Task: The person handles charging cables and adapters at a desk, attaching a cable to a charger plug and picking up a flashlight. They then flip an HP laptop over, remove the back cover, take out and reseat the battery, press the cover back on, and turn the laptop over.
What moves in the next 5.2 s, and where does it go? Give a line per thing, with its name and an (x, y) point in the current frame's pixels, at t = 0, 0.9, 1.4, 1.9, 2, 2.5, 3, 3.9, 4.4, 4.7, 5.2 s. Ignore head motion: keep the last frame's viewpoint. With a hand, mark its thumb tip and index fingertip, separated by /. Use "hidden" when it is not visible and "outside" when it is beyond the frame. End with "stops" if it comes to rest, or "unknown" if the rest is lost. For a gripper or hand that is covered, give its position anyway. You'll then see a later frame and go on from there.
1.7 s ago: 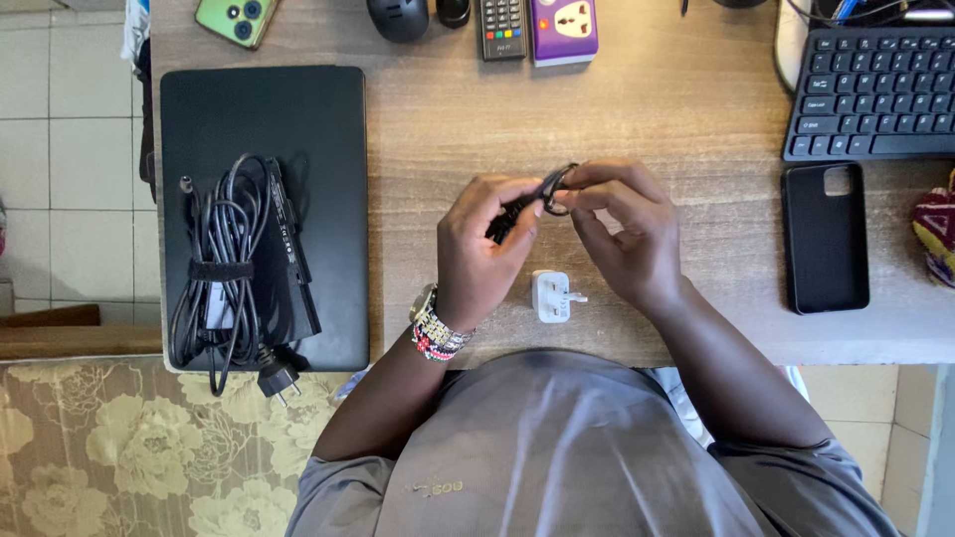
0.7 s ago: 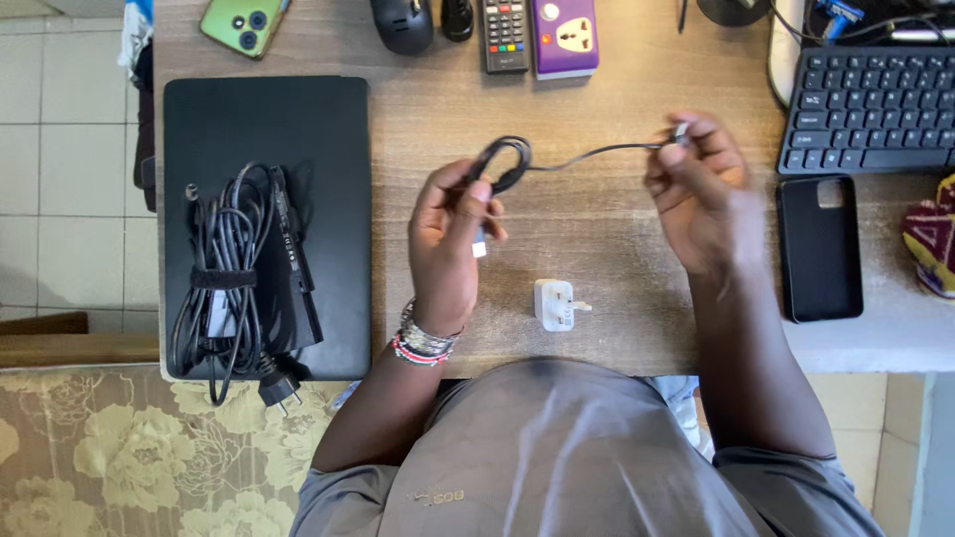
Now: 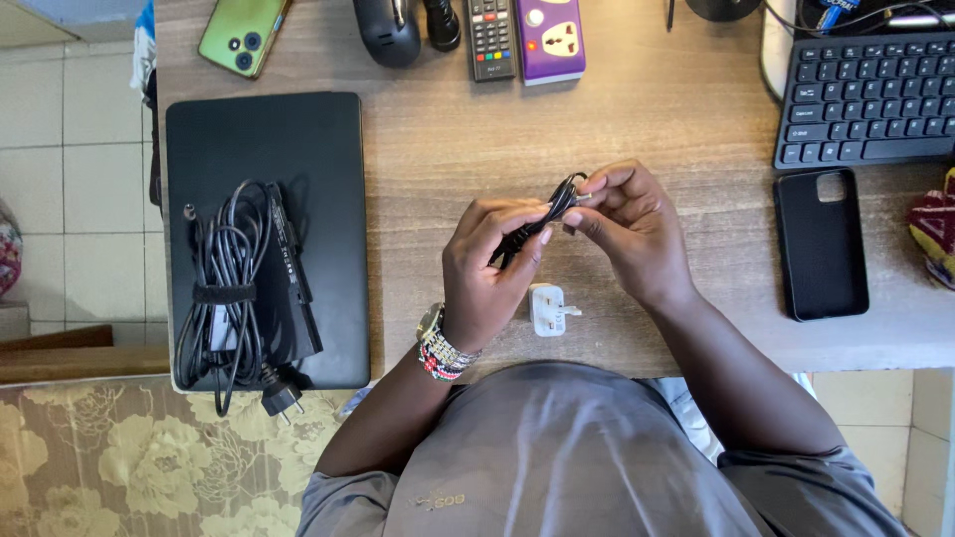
thin black USB cable: (549, 209) (543, 222) (509, 190) (500, 183) (541, 184) (505, 158) (519, 185) (523, 169) (511, 193) (555, 184) (501, 153)
left hand: (541, 234)/(536, 212) (521, 230)/(525, 208) (477, 204)/(482, 182) (481, 204)/(482, 166) (491, 224)/(509, 182) (493, 203)/(494, 169) (507, 218)/(503, 181) (497, 208)/(494, 185) (499, 206)/(483, 186) (505, 214)/(505, 176) (341, 191)/(312, 159)
right hand: (573, 217)/(585, 192) (596, 250)/(575, 183) (630, 163)/(640, 153) (725, 144)/(743, 128) (743, 135)/(763, 118) (678, 180)/(701, 161) (556, 234)/(552, 207) (659, 161)/(669, 137) (556, 239)/(556, 206) (625, 173)/(631, 167) (838, 99)/(850, 106)

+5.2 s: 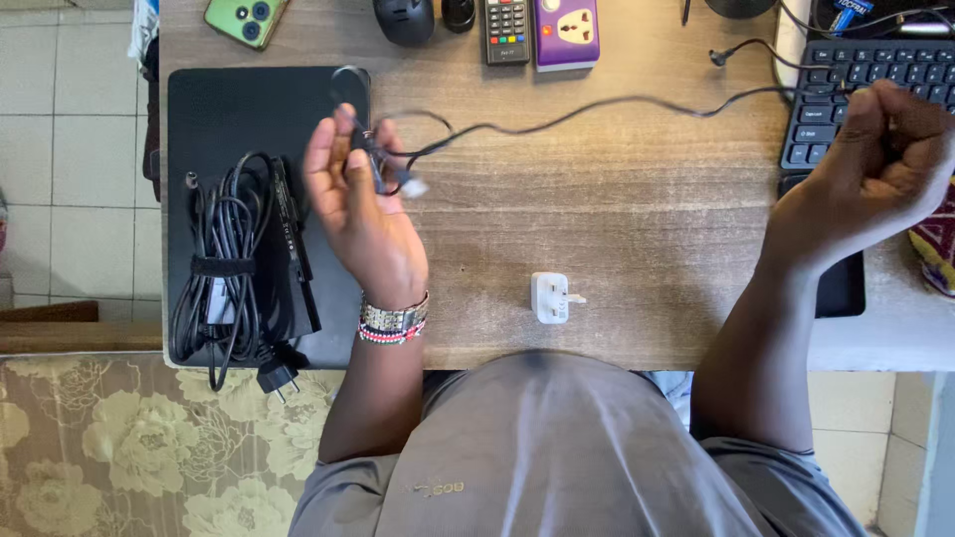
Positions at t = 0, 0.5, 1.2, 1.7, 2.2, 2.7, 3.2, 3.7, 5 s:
thin black USB cable: (522, 130) (633, 170) (613, 159) (557, 134) (625, 134) (678, 134) (677, 130) (673, 128) (663, 138)
white charger plug: (551, 297) (551, 297) (551, 297) (551, 297) (551, 297) (561, 291) (496, 226) (483, 226) (552, 249)
left hand: (355, 157)/(328, 123) (412, 162)/(414, 149) (483, 187)/(481, 180) (108, 259)/(116, 222) (507, 248)/(526, 220) (563, 341)/(575, 249) (450, 219)/(492, 189) (431, 215)/(495, 193) (551, 291)/(515, 229)
right hand: (865, 97)/(875, 105) (819, 103)/(838, 89) (640, 150)/(637, 137) (715, 123)/(716, 109) (726, 153)/(723, 123) (635, 207)/(619, 184) (626, 228)/(621, 197) (576, 275)/(595, 258) (578, 278)/(556, 251)

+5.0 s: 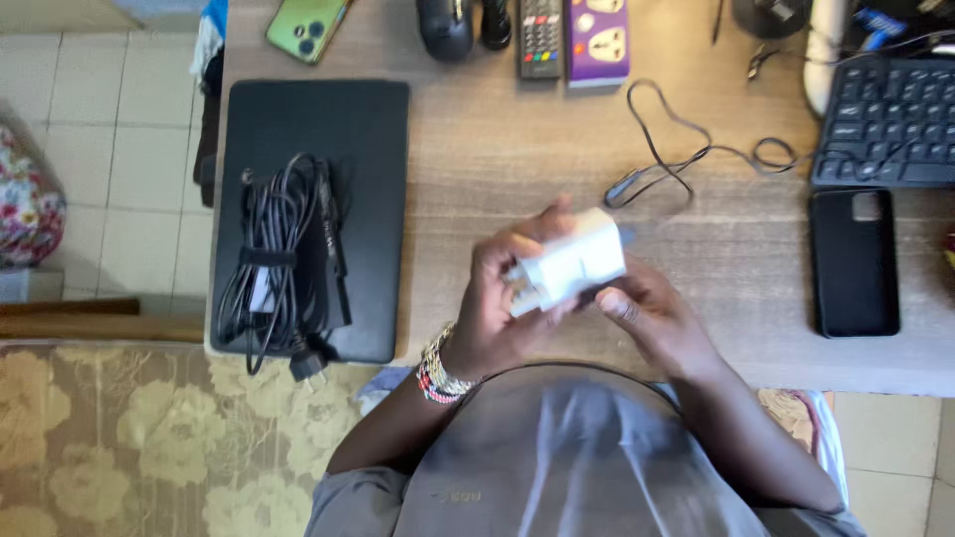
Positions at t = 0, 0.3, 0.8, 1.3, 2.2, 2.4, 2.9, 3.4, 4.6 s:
thin black USB cable: (679, 161) (705, 142) (643, 181) (668, 168) (659, 166) (653, 167) (648, 174) (765, 165) (727, 141)
white charger plug: (573, 261) (614, 221) outside outside outside outside outside outside outside
left hand: (571, 300)/(539, 239) (574, 273)/(538, 204) (615, 180)/(602, 119) (630, 127)/(615, 63) (637, 131)/(615, 65) (639, 132)/(614, 67) (638, 136)/(615, 67) (632, 143)/(630, 80) (562, 259)/(572, 241)
right hand: (597, 291)/(576, 267) (636, 236)/(617, 180) (704, 26)/outside outside outside outside outside (666, 108)/(677, 77) (600, 251)/(593, 240)

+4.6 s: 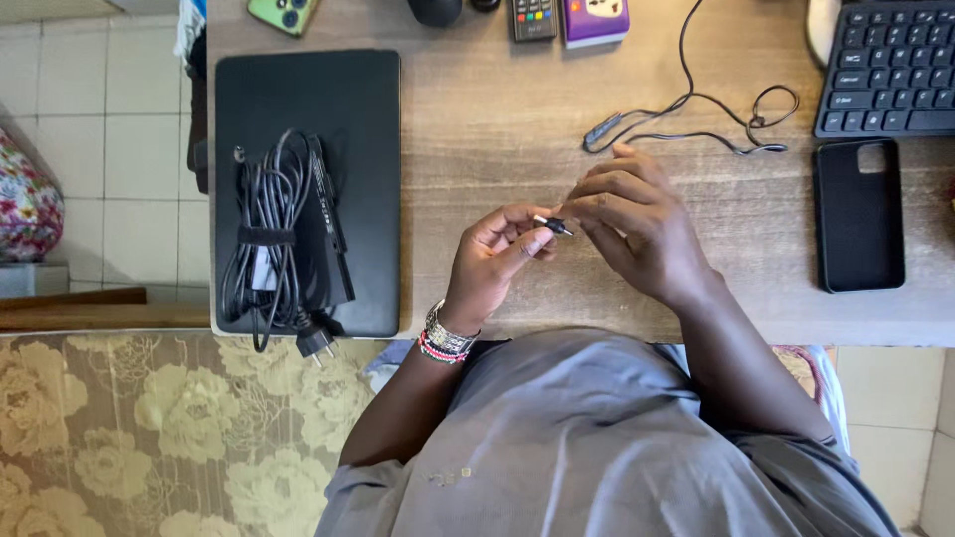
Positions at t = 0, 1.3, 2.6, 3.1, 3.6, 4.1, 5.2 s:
thin black USB cable: (691, 104) (707, 95) (677, 102) (677, 97) (684, 93) (683, 96) (607, 76)
black flashlight: (485, 4) (498, 132) (497, 173) (515, 188) (531, 201) (552, 201) (461, 29)
left hand: (543, 233)/(553, 216) (468, 90)/(460, 54) (475, 188)/(499, 144) (491, 195)/(520, 153) (520, 216)/(528, 162) (533, 223)/(535, 169) (461, 60)/(445, 23)
right hand: (577, 222)/(569, 211) (601, 220)/(592, 202) (626, 216)/(606, 205) (603, 227)/(603, 205) (574, 250)/(589, 229) (561, 253)/(579, 239) (652, 54)/(642, 65)

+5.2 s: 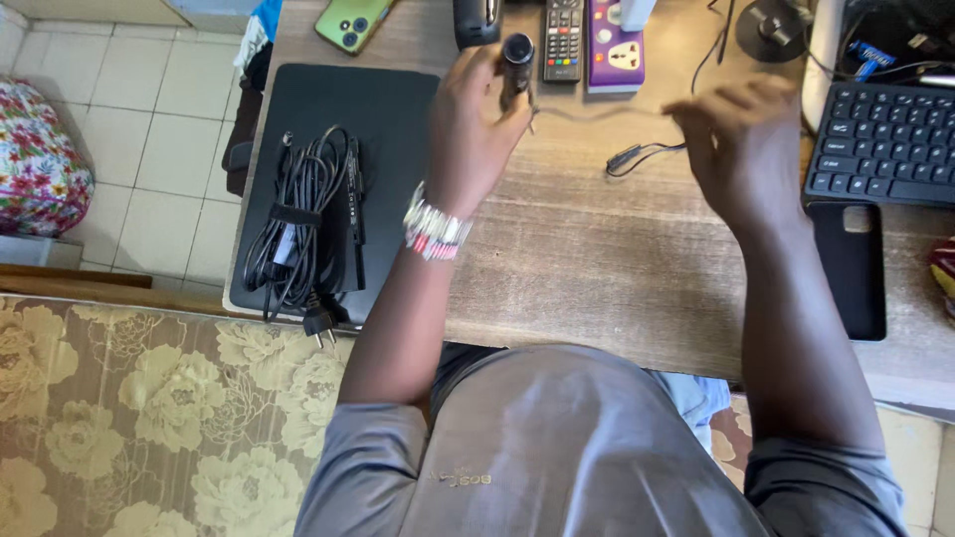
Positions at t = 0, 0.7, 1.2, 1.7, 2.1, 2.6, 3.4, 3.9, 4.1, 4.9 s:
thin black USB cable: (642, 127) (737, 139) (708, 111) (718, 105) (703, 85) stops
black flashlight: (516, 69) (530, 10) outside (537, 34) stops
black HP laptop: (340, 194) (340, 194) (340, 194) (340, 194) (340, 194) (340, 194) (350, 182) (448, 207) (492, 216) (531, 205)
left hand: (517, 92)/(509, 58) (530, 42)/(517, 1) (543, 12)/outside (549, 123)/(522, 66) (575, 185)/(563, 146) (429, 226)/(412, 190) (259, 248)/(258, 239) (468, 338)/(464, 300) (480, 323)/(474, 284) (491, 292)/(485, 264)
right hand: (685, 113)/(674, 121) (628, 137)/(626, 115) (575, 191)/(568, 164) (623, 165)/(623, 154) (622, 135)/(626, 131) (503, 257)/(490, 227) (420, 228)/(430, 166) (490, 124)/(494, 110) (549, 128)/(543, 114) (643, 171)/(651, 120)

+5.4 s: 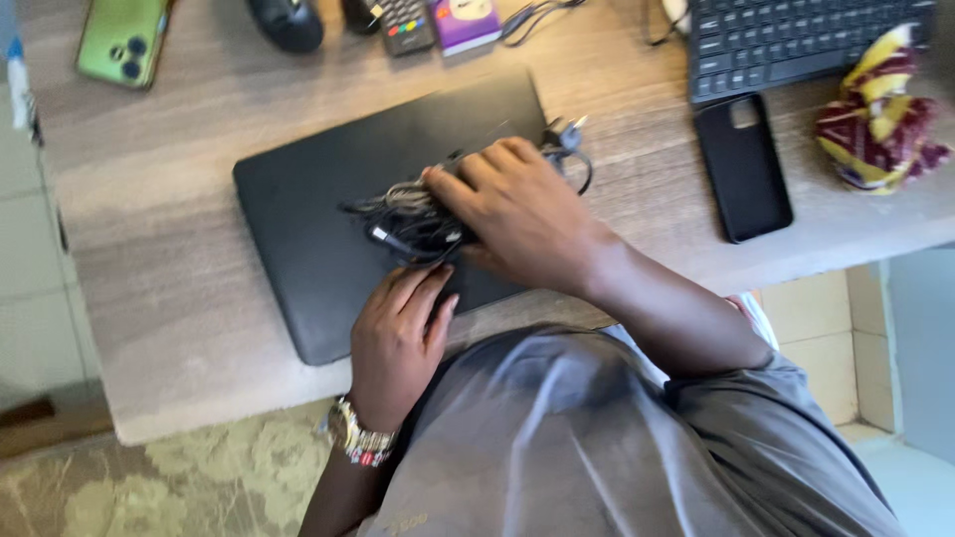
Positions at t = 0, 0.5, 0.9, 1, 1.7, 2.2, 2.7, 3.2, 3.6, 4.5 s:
black HP laptop: (406, 213) (406, 213) (406, 213) (406, 213) (406, 213) (406, 213) (406, 213) (406, 213) (360, 226) (370, 231)
bundled black laptop charger: (455, 209) (707, 101) (646, 131) (649, 122) (668, 121) stops
flat black laptop battery: (425, 212) (425, 212) (425, 212) (425, 212) (458, 190) (658, 123) (686, 120) (624, 97) (555, 153) (555, 153)
left hand: (454, 296)/(445, 267) (458, 288)/(449, 266) (461, 286)/(453, 265) (463, 284)/(453, 260) (461, 257)/(400, 177) (573, 295)/(538, 192) (545, 295)/(521, 209) (515, 285)/(484, 204) (470, 295)/(443, 232) (200, 318)/(178, 283)
right hand: (464, 254)/(430, 167) (657, 125)/(715, 77) (609, 156)/(672, 75) (612, 152)/(679, 60) (526, 262)/(525, 238) (688, 143)/(750, 67) (713, 103)/(729, 46) (637, 85)/(646, 14) (605, 100)/(610, 54) (493, 205)/(492, 131)

